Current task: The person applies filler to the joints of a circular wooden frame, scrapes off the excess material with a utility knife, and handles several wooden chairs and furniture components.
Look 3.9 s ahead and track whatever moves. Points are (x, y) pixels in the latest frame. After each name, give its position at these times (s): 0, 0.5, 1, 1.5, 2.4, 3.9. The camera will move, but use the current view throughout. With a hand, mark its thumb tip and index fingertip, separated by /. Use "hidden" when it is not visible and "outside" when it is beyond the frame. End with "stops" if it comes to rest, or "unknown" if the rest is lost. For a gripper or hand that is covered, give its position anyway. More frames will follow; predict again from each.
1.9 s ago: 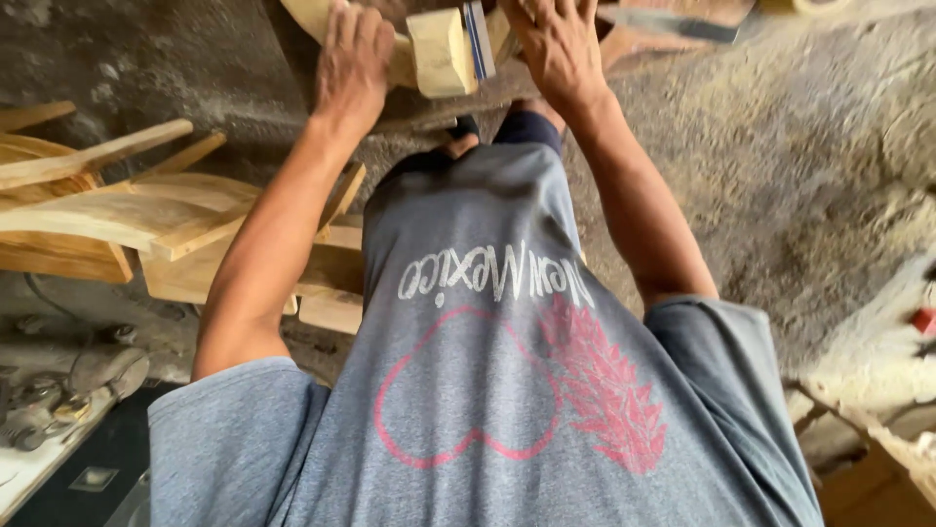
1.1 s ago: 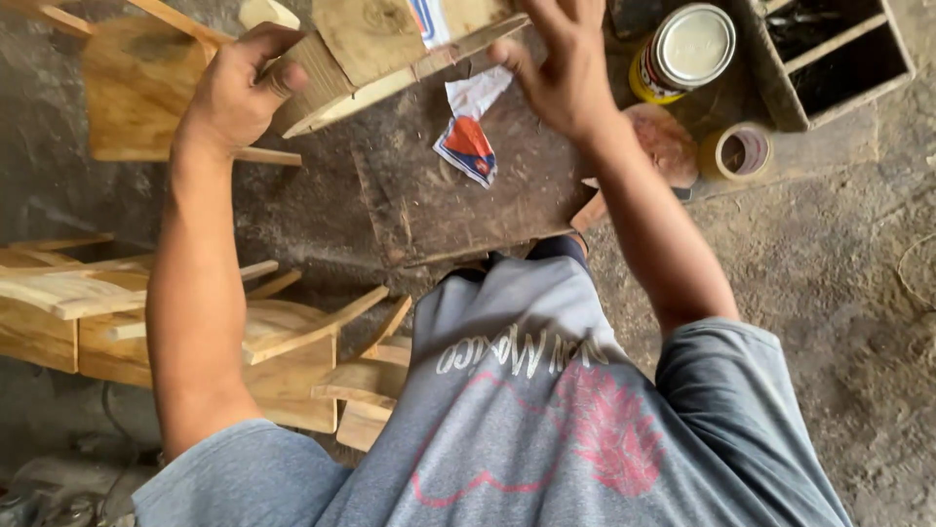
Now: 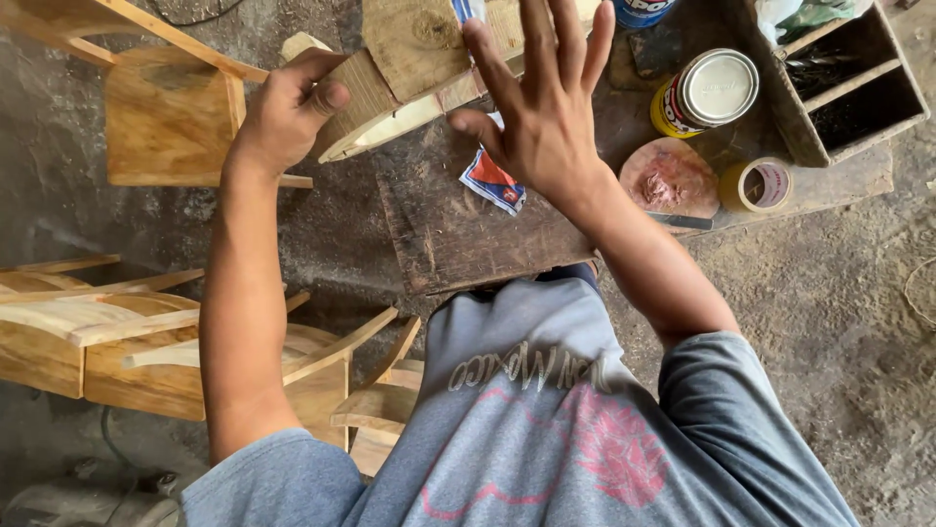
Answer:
left hand: (343, 97)/(357, 63) (340, 96)/(359, 61) (342, 95)/(359, 62) (338, 103)/(357, 68) (347, 122)/(358, 82) (550, 340)/(525, 275)
right hand: (458, 121)/(477, 23) (460, 98)/outside (479, 177)/(478, 75) (496, 137)/(503, 34) (480, 126)/(500, 11) (465, 107)/(489, 9)

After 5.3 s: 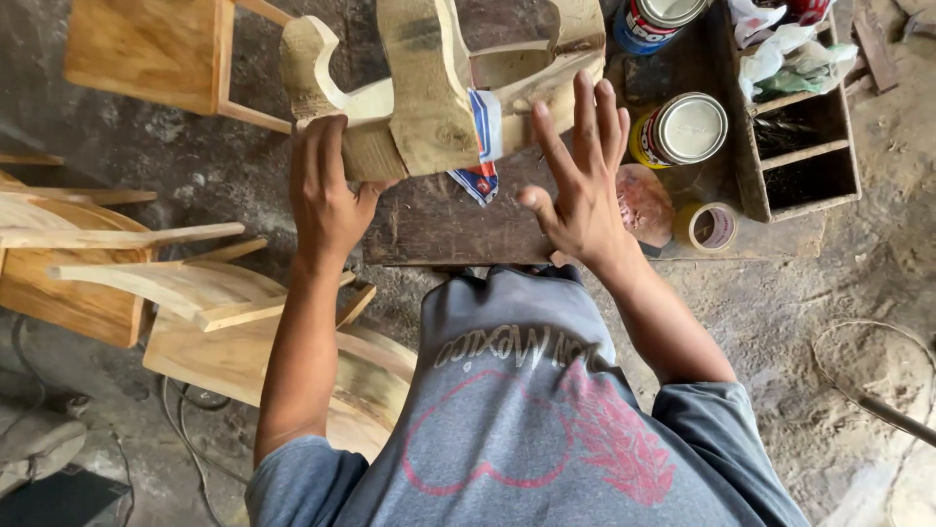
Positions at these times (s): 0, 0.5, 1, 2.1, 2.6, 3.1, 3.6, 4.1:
circular wooden frame with curved legs: (446, 88) (424, 133) (428, 150) (427, 156) (421, 149) (415, 136) (401, 98) (390, 107)
left hand: (401, 171)/(338, 115) (390, 222)/(341, 182) (390, 230)/(358, 209) (397, 231)/(350, 195) (387, 223)/(337, 176) (382, 201)/(320, 137) (344, 123)/(277, 52) (346, 129)/(288, 59)
right hand: (518, 195)/(535, 106) (521, 262)/(521, 199) (487, 226)/(475, 184) (487, 276)/(480, 194) (474, 278)/(485, 191) (488, 267)/(516, 185) (570, 237)/(602, 181) (511, 201)/(529, 160)

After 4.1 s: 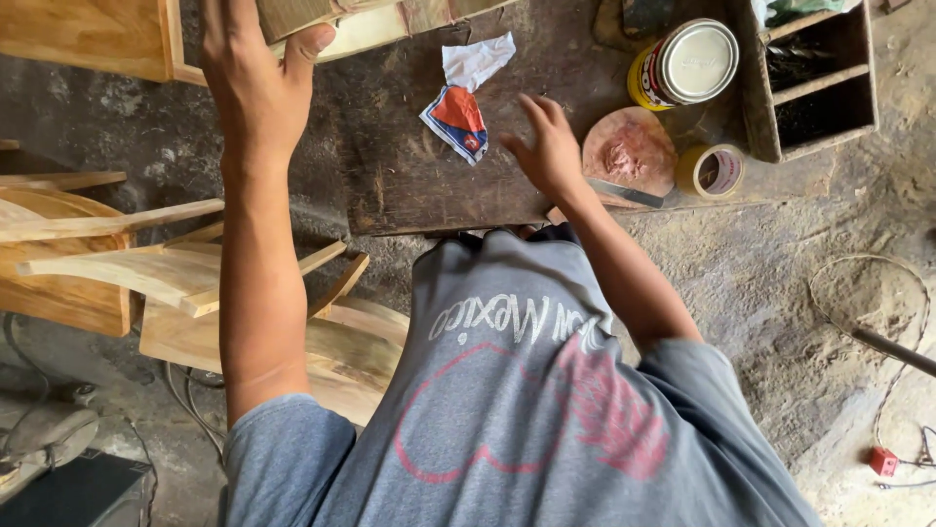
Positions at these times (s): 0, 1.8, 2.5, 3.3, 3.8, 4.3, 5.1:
circular wooden frame with curved legs: (373, 21) (425, 70) (423, 128) (371, 116) (405, 113) (438, 110) (382, 103)
black-handled knife: (627, 193) (627, 193) (627, 193) (627, 193) (627, 193) (627, 193) (600, 183)
left hand: (324, 48)/outside (336, 117)/(249, 57) (414, 220)/(373, 182) (372, 195)/(309, 152) unknown
right hand: (507, 141)/(525, 92) (619, 158)/(623, 108) (560, 145)/(531, 159) (582, 113)/(540, 119) (727, 179)/(693, 176) (665, 194)/(671, 177) (620, 201)/(623, 193)

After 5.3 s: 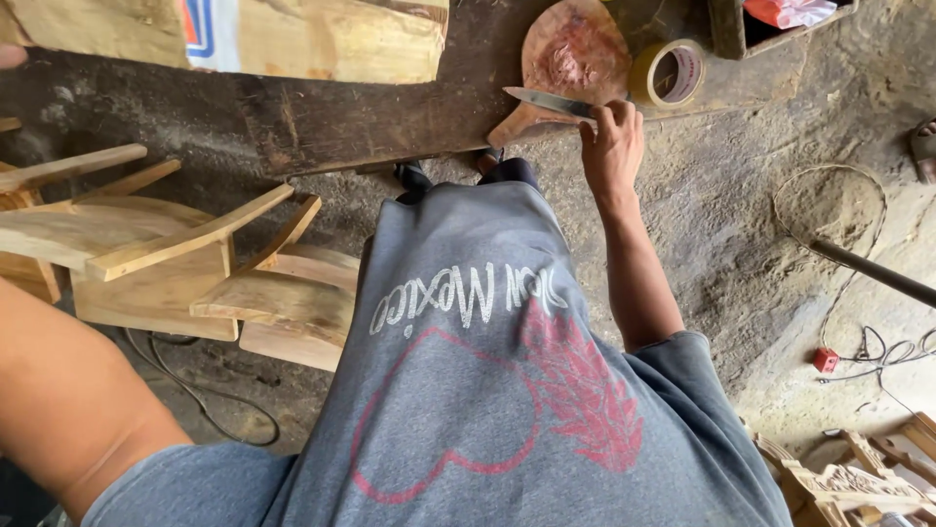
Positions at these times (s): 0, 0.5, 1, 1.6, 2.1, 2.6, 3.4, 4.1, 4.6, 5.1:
circular wooden frame with curved legs: (241, 37) (236, 46) (277, 22) (359, 25) (339, 24) (338, 8) outside (271, 26) (252, 49) (290, 45)
black-handled knife: (557, 104) (565, 111) (564, 117) (588, 114) (687, 63) (650, 108) (583, 107) (572, 125) (510, 96) outside
left hand: (114, 57)/(106, 54) (107, 65)/(93, 58) (131, 68)/(107, 54) (140, 51)/(102, 29) (130, 54)/(69, 22) (234, 51)/outside (243, 121)/(124, 5) (302, 118)/(187, 1) (313, 129)/(180, 17) (286, 77)/outside
right hand: (583, 128)/(595, 111) (602, 130)/(611, 115) (594, 144)/(601, 124) (613, 153)/(608, 149) (627, 134)/(640, 117) (646, 149)/(641, 146) (602, 128)/(599, 117) (588, 142)/(585, 132) (505, 145)/(499, 132) (491, 61)/(482, 45)

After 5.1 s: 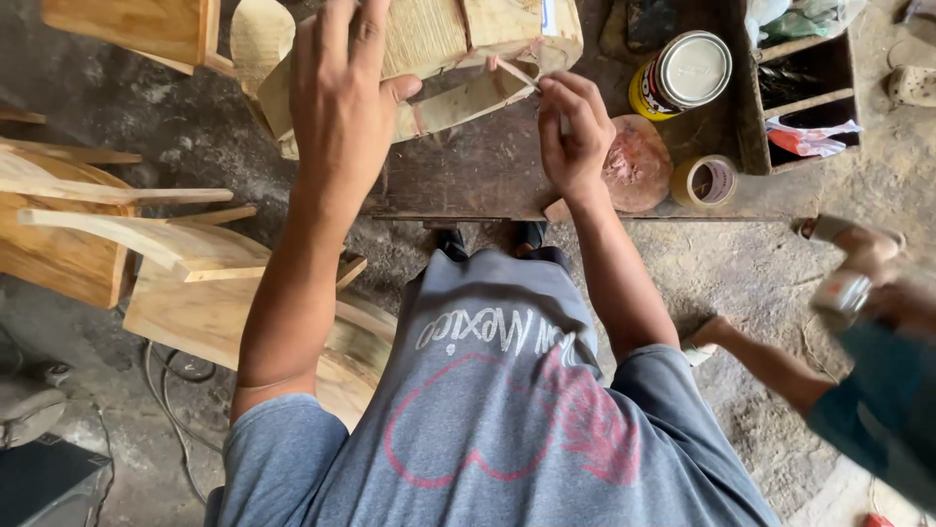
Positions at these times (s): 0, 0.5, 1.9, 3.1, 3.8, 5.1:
circular wooden frame with curved legs: (424, 59) (432, 65) (373, 50) (360, 56) (371, 51) (415, 87)
black-handled knife: (519, 75) (504, 61) (489, 77) (493, 61) (476, 84) (549, 36)
left hand: (408, 84)/outside (412, 74)/outside (393, 96)/outside (397, 112)/(341, 16) (390, 107)/(343, 20) (415, 134)/(383, 66)
right hand: (550, 97)/(548, 80) (546, 75)/(539, 65) (512, 103)/(491, 93) (520, 100)/(507, 83) (515, 124)/(500, 97) (586, 15)/(562, 13)

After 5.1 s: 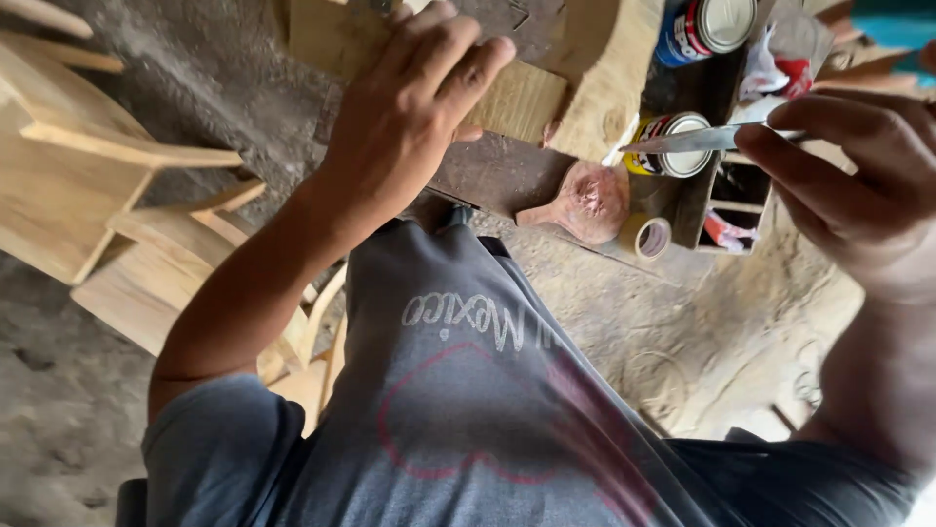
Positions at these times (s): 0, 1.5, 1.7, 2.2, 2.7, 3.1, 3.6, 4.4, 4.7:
circular wooden frame with curved legs: (512, 81) (513, 172) (518, 176) (522, 189) (572, 154) (530, 123) (601, 153) (526, 101) (507, 77)
black-handled knife: (702, 141) (556, 144) (549, 155) (694, 102) (633, 264) (614, 247) (612, 250) (666, 219) (652, 216)
left hand: (475, 122)/(500, 43) (463, 106)/(519, 103) (461, 101)/(522, 106) (453, 126)/(504, 120) (459, 136)/(529, 85) (446, 135)/(442, 81) (536, 176)/(577, 86) (517, 177)/(563, 109) (495, 162)/(545, 96)
right hand: (746, 144)/(738, 135) (590, 141)/(578, 140) (581, 156)/(564, 162) (699, 139)/(682, 137) (638, 281)/(640, 268) (614, 272)/(618, 261) (614, 268)/(616, 257) (688, 266)/(697, 251) (649, 242)/(657, 230)

